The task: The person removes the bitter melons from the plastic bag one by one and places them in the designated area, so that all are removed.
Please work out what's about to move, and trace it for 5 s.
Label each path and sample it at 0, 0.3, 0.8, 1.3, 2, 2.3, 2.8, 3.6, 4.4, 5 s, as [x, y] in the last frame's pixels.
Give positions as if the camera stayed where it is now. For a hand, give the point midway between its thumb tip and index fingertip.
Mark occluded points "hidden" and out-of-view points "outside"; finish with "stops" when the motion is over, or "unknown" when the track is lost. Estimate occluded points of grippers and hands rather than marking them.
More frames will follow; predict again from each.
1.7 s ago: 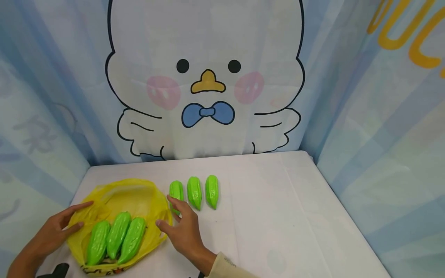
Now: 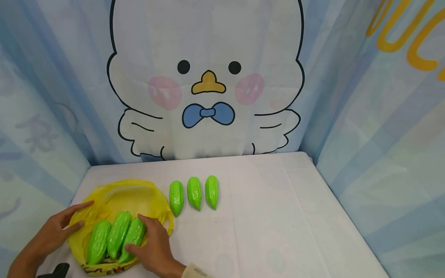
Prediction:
green toy bitter melon: [133, 238] [133, 238] [133, 238] [134, 236] [138, 228] [144, 221] [158, 212] [186, 199] [207, 192] [225, 189]
right hand: [134, 227] [132, 228] [130, 232] [131, 230] [137, 220] [144, 214] [157, 205] [186, 195] [208, 188] [225, 184]

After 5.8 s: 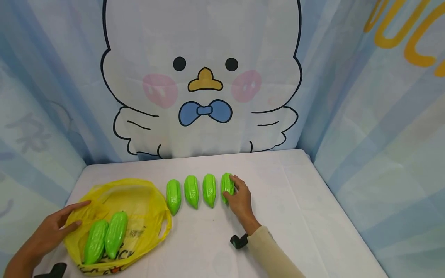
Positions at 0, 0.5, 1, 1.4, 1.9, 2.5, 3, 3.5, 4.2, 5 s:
right hand: [228, 182] [228, 182] [229, 179] [217, 176] [196, 182] [172, 193] [154, 200] [136, 209] [122, 216] [114, 223]

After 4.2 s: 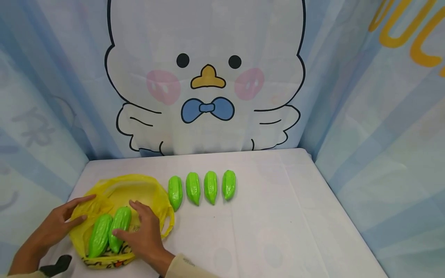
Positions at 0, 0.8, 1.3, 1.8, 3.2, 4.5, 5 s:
green toy bitter melon: [120, 228] [121, 227] [122, 224] [126, 218] [161, 197] [210, 183] [225, 180]
right hand: [124, 212] [117, 219] [120, 216] [124, 209] [160, 189] [210, 176] [226, 173]

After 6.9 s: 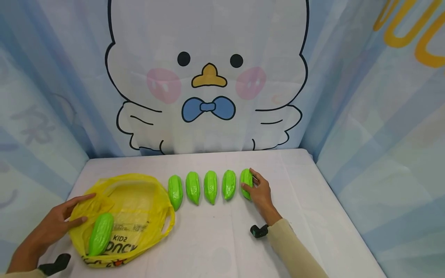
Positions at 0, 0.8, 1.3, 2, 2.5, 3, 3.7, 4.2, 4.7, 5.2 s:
right hand: [247, 175] [251, 174] [242, 170] [210, 174] [187, 178] [161, 185] [131, 199] [117, 210] [106, 218] [103, 222]

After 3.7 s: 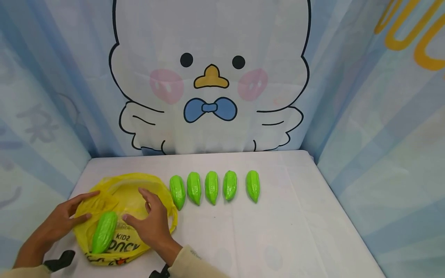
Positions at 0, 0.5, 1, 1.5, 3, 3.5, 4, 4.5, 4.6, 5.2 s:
green toy bitter melon: [104, 232] [104, 232] [104, 232] [104, 232] [117, 219] [126, 214] [139, 205] [153, 199] [156, 197] [167, 192]
right hand: [133, 198] [119, 210] [108, 217] [105, 221] [120, 208] [130, 204] [143, 196] [157, 190] [159, 189] [172, 183]

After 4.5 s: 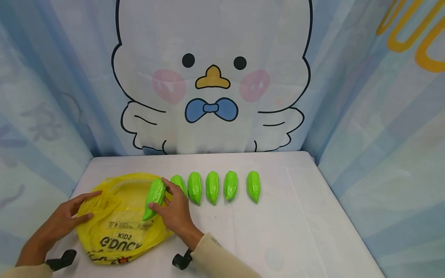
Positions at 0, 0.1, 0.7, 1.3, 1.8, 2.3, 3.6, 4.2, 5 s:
green toy bitter melon: [154, 198] [157, 197] [168, 192] [184, 186] [196, 183] [211, 180] [240, 177] [249, 177] [264, 178]
right hand: [158, 189] [160, 188] [173, 183] [188, 178] [200, 176] [215, 174] [243, 171] [253, 172] [267, 172]

